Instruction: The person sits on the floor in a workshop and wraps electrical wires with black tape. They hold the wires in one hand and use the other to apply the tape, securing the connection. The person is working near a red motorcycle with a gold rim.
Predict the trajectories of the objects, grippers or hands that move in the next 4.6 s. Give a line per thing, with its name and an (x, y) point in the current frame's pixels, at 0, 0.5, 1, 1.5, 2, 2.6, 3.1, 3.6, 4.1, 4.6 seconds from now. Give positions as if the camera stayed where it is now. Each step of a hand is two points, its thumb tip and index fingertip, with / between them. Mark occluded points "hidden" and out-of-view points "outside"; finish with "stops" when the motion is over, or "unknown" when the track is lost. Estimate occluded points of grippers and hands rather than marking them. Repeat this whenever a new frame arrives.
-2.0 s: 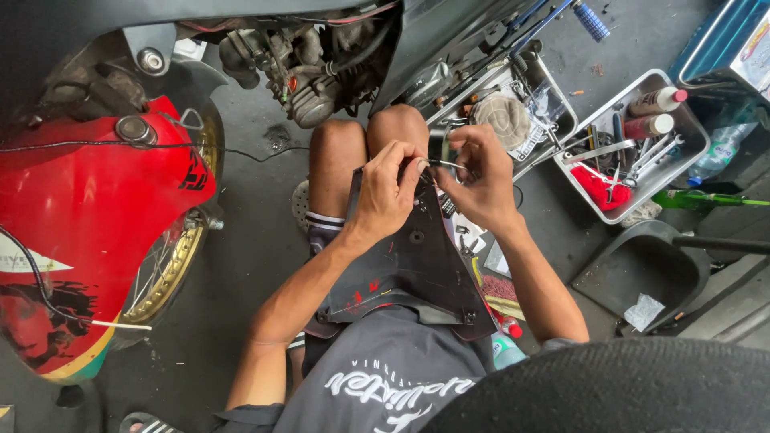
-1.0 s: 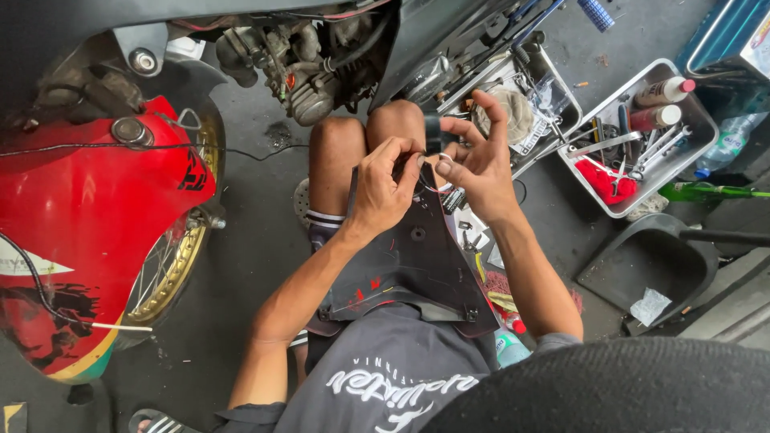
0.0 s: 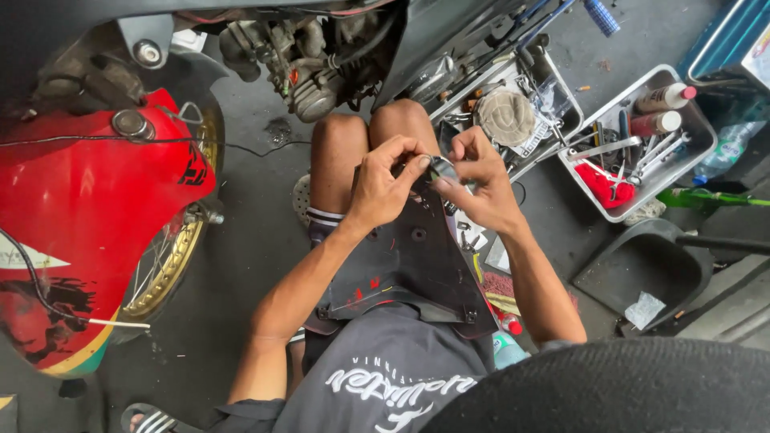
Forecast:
black electrical tape roll: (443, 170) (434, 131) (424, 130) (431, 148) (431, 125) (431, 133) (428, 124) (434, 139) (417, 113) (422, 137)
wire bundle with white connector: (430, 164) (436, 157) (432, 158) (427, 164) (437, 155) (432, 157) (434, 154) (427, 160) (431, 148) (428, 151)
left hand: (427, 157)/(427, 157) (432, 164)/(428, 159) (437, 133)/(440, 147) (426, 171)/(420, 132) (438, 137)/(432, 118) (429, 158)/(427, 99) (440, 134)/(428, 110) (415, 151)/(411, 89) (427, 123)/(421, 113) (420, 160)/(421, 99)
right hand: (436, 181)/(444, 188) (440, 154)/(457, 135) (443, 153)/(438, 154) (444, 161)/(441, 166) (441, 155)/(439, 156) (443, 155)/(443, 153) (443, 154)/(441, 159) (438, 156)/(439, 162) (439, 148)/(439, 153) (440, 148)/(439, 151)

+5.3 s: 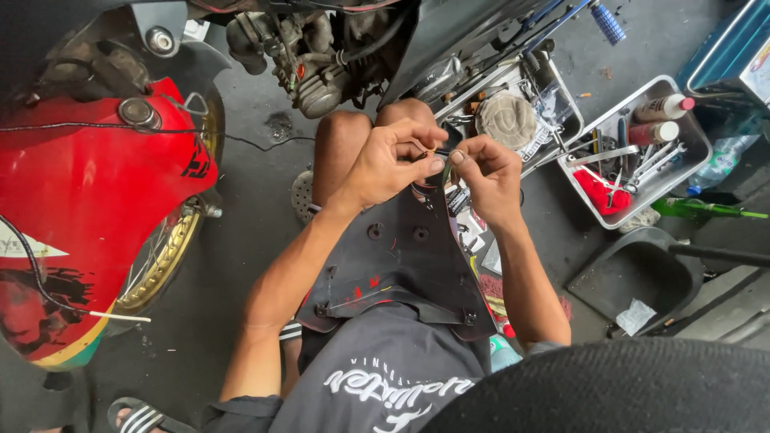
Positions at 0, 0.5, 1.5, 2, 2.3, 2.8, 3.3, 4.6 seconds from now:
black electrical tape roll: (438, 172) (442, 141) (447, 136) (450, 134) (458, 123) (451, 135) (461, 125) (438, 177)
left hand: (445, 165)/(444, 137) (436, 151)/(438, 146) (435, 156)/(439, 157) (434, 148)/(437, 149) (434, 153)/(434, 150) (434, 147)/(439, 152) (438, 145)/(440, 150) (432, 144)/(434, 155)
right hand: (452, 152)/(453, 155) (436, 164)/(450, 148) (462, 172)/(468, 132) (445, 147)/(449, 137) (451, 145)/(454, 126) (437, 156)/(475, 121) (446, 145)/(452, 136) (443, 200)/(514, 107)

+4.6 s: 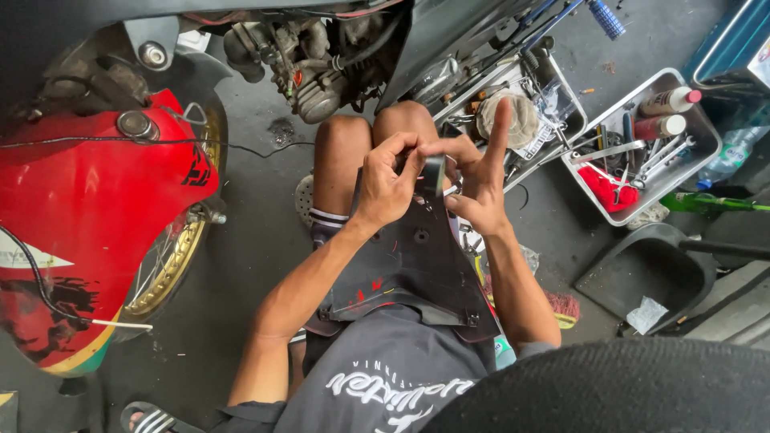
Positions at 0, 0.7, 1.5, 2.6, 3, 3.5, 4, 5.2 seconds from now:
black electrical tape roll: (433, 176) (429, 129) (433, 128) (431, 167) (430, 133) (431, 131) (432, 129) (454, 153)
wire bundle with white connector: (421, 154) (433, 157) (433, 157) (436, 150) (432, 155) (435, 145) (425, 135) (447, 134)
left hand: (426, 143)/(429, 154) (443, 142)/(432, 123) (426, 149)/(432, 98) (420, 192)/(440, 186) (425, 150)/(426, 116) (437, 153)/(435, 137) (420, 125)/(422, 125) (439, 135)/(436, 138)
right hand: (438, 198)/(508, 103) (428, 159)/(433, 159) (436, 154)/(437, 157) (445, 143)/(443, 148) (440, 145)/(438, 151) (440, 136)/(440, 136) (426, 140)/(436, 126) (504, 137)/(452, 123)

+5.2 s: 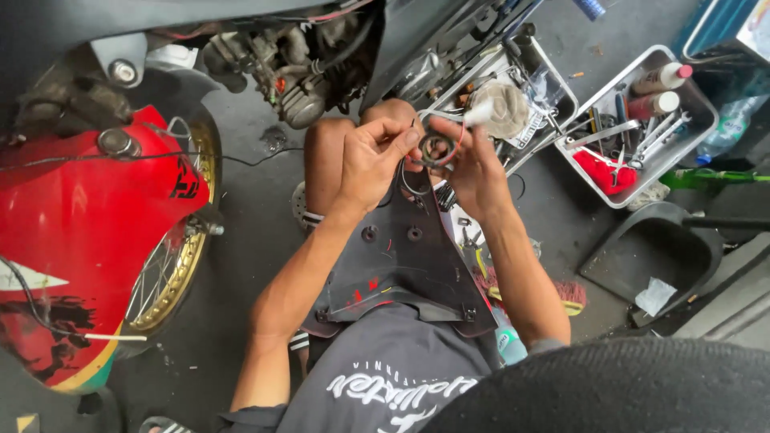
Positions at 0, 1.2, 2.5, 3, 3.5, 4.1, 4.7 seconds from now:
black electrical tape roll: (437, 148) (479, 121) (444, 147) (440, 154) (434, 144) (427, 152) (420, 158)
left hand: (419, 132)/(417, 135) (421, 156)/(424, 146) (420, 150)/(422, 153) (415, 135)/(418, 135) (407, 145)/(408, 126) (408, 152)/(416, 140) (412, 144)/(416, 142)
right hand: (483, 129)/(432, 119) (488, 79)/(471, 97) (454, 131)/(445, 121) (446, 164)/(434, 141) (451, 151)/(451, 108) (441, 156)/(453, 110) (435, 158)/(458, 103)

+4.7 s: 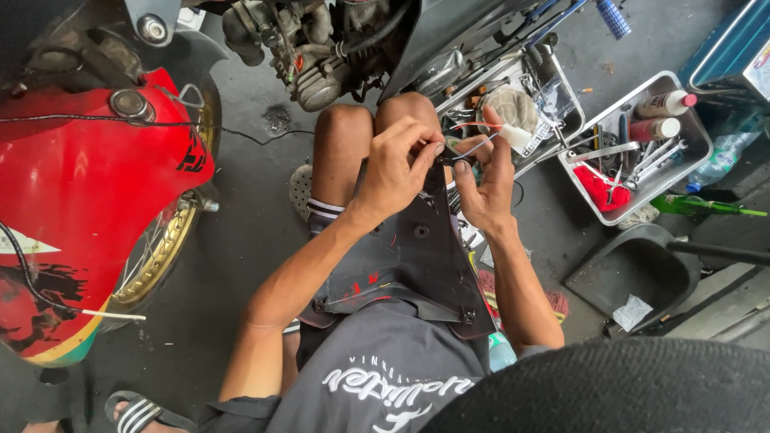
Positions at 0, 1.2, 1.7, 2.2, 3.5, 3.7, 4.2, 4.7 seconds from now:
black electrical tape roll: (446, 156) (471, 172) (473, 172) (465, 163) (458, 154) (464, 156) (478, 163) (479, 164)
left hand: (439, 141)/(444, 138) (443, 143)/(446, 142) (440, 153)/(440, 151) (438, 151)/(439, 114) (442, 154)/(453, 140) (442, 153)/(449, 139) (447, 171)/(446, 137) (444, 148)/(449, 133)
right hand: (461, 158)/(494, 104) (461, 164)/(531, 125) (443, 153)/(445, 147) (478, 147)/(477, 144) (470, 153)/(471, 148) (452, 157)/(454, 150) (453, 150)/(459, 149) (454, 149)/(460, 140)

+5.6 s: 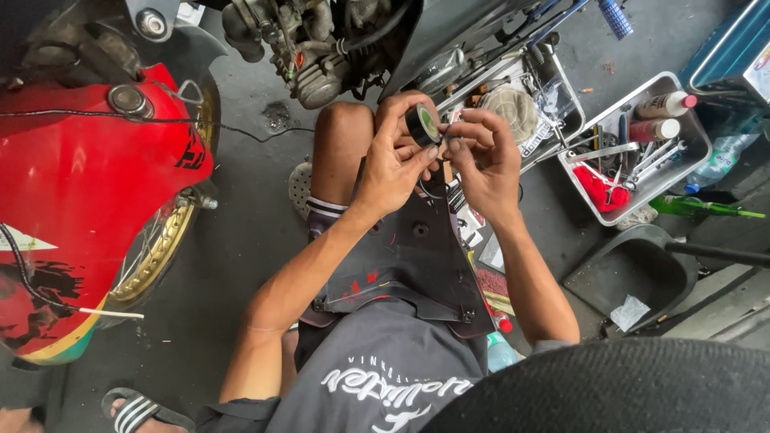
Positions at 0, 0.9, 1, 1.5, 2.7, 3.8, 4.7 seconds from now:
black electrical tape roll: (422, 125) (451, 136) (449, 135) (448, 126) (420, 127) (449, 138) (447, 114)
wire bundle with white connector: (442, 142) (437, 131) (436, 128) (431, 118) (443, 129) (434, 121) (431, 115)
left hand: (436, 144)/(421, 92) (436, 148)/(433, 127) (436, 143)/(433, 131) (426, 131)/(429, 129) (436, 145)/(410, 76) (426, 135)/(427, 127) (440, 136)/(428, 130)
right hand: (451, 139)/(463, 112) (458, 147)/(447, 138) (460, 145)/(447, 133) (445, 143)/(442, 127) (462, 137)/(446, 93) (446, 155)/(439, 144) (439, 142)/(439, 125)

